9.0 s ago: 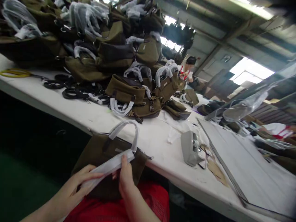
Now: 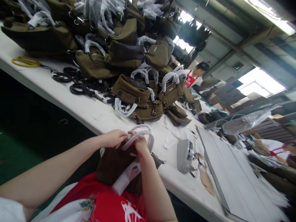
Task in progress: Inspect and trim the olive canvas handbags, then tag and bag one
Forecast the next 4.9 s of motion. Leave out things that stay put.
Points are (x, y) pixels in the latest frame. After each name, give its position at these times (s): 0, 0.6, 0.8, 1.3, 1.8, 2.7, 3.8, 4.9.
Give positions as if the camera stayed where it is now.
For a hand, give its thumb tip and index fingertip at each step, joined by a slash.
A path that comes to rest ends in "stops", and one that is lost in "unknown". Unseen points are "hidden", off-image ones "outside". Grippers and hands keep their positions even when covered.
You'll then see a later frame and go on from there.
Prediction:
olive canvas handbag: (123, 166) (130, 162) (130, 161) (134, 162) stops
brown hang tag with barcode: (110, 149) (114, 148) (114, 156) (121, 152) (123, 150) (125, 148) (126, 151) (128, 149)
left hand: (129, 137)/(126, 144) (116, 157)/(117, 152) (116, 156)/(118, 152) (122, 148)/(122, 150) (121, 145)/(120, 147) (125, 142)/(122, 145) (124, 145)/(123, 145) (127, 141)/(124, 147)

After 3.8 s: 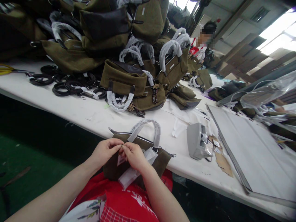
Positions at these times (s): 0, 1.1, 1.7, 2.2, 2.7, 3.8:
olive canvas handbag: (136, 160) (136, 163) (135, 160) (134, 162) (130, 166) (105, 171)
left hand: (122, 146)/(123, 144) (124, 141)/(124, 147) (125, 142)/(123, 148) (117, 134)/(117, 131) (125, 139)/(121, 138) (102, 138)/(98, 136)
right hand: (124, 147)/(121, 154) (126, 145)/(124, 153) (127, 145)/(125, 152) (147, 143)/(145, 137) (150, 156)/(149, 152) (105, 208)/(107, 200)

